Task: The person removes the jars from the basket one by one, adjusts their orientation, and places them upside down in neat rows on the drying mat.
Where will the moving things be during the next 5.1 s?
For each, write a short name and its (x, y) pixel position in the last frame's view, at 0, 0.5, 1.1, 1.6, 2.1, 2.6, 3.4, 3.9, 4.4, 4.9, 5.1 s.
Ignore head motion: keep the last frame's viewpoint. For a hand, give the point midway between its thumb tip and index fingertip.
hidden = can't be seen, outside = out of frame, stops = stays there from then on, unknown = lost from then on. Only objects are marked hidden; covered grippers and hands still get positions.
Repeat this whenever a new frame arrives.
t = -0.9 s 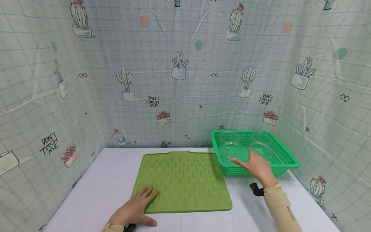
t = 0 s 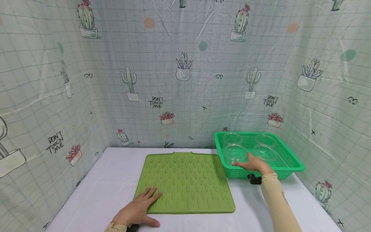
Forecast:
clear plastic jar: (235, 158) (234, 156) (236, 152) (238, 146) (224, 144) (207, 157) (207, 157) (206, 159) (201, 164) (198, 163) (199, 161)
right hand: (240, 157) (236, 156) (239, 153) (241, 143) (227, 143) (209, 154) (207, 157) (206, 159) (201, 163) (200, 160) (209, 149)

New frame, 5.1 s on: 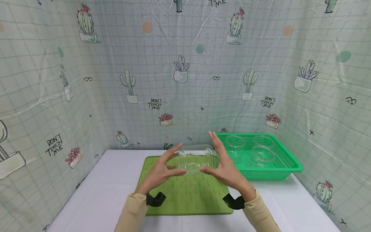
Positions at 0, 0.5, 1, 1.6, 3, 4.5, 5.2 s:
clear plastic jar: (195, 161) (195, 159) (195, 159) (194, 161) (172, 154) (160, 160) (160, 160)
left hand: (185, 157) (183, 156) (184, 157) (179, 161) (168, 207) stops
right hand: (205, 150) (221, 137) (209, 147) (206, 148) (177, 143) (164, 156) (193, 165)

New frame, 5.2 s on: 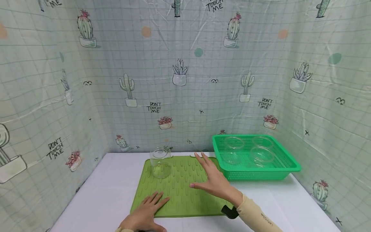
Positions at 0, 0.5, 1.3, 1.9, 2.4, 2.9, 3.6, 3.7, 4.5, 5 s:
clear plastic jar: (233, 150) (233, 150) (233, 150) (232, 150) (231, 149) (232, 147) (232, 140) (229, 140) (214, 154) (214, 157)
right hand: (194, 168) (232, 155) (239, 142) (239, 147) (236, 145) (239, 142) (233, 135) (231, 136) (211, 152) (210, 155)

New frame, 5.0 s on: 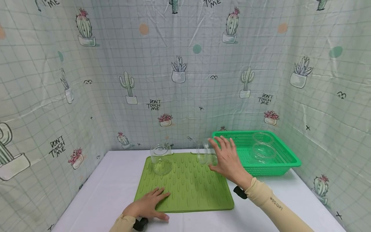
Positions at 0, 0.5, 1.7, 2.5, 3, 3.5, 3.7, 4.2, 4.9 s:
clear plastic jar: (213, 153) (206, 157) (197, 158) (195, 157) (191, 158) (195, 157) (197, 155) (195, 155) (192, 156)
left hand: (170, 202) (180, 158) (186, 156) (183, 155) (179, 156) (168, 172) (163, 181) (162, 193) (163, 196)
right hand: (210, 152) (203, 156) (203, 144) (207, 144) (202, 144) (203, 143) (203, 143) (197, 148) (192, 150)

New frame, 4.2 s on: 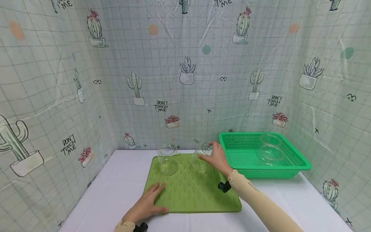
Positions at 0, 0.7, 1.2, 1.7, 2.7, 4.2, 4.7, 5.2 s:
clear plastic jar: (270, 157) (270, 157) (270, 157) (270, 157) (270, 157) (268, 156) (267, 154) (264, 149)
right hand: (205, 149) (199, 151) (198, 152) (202, 149) (255, 142) (271, 153) (269, 149) (265, 143)

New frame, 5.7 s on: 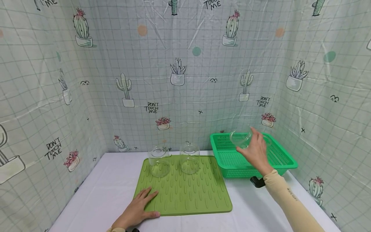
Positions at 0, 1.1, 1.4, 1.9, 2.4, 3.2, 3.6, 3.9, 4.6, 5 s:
clear plastic jar: (244, 142) (211, 148) (204, 151) (201, 152) (195, 154) (196, 153) (196, 152) (197, 153) (195, 154) (194, 155)
right hand: (244, 137) (206, 147) (202, 149) (198, 151) (195, 155) (198, 149) (219, 134) (212, 140) (208, 140) (203, 143)

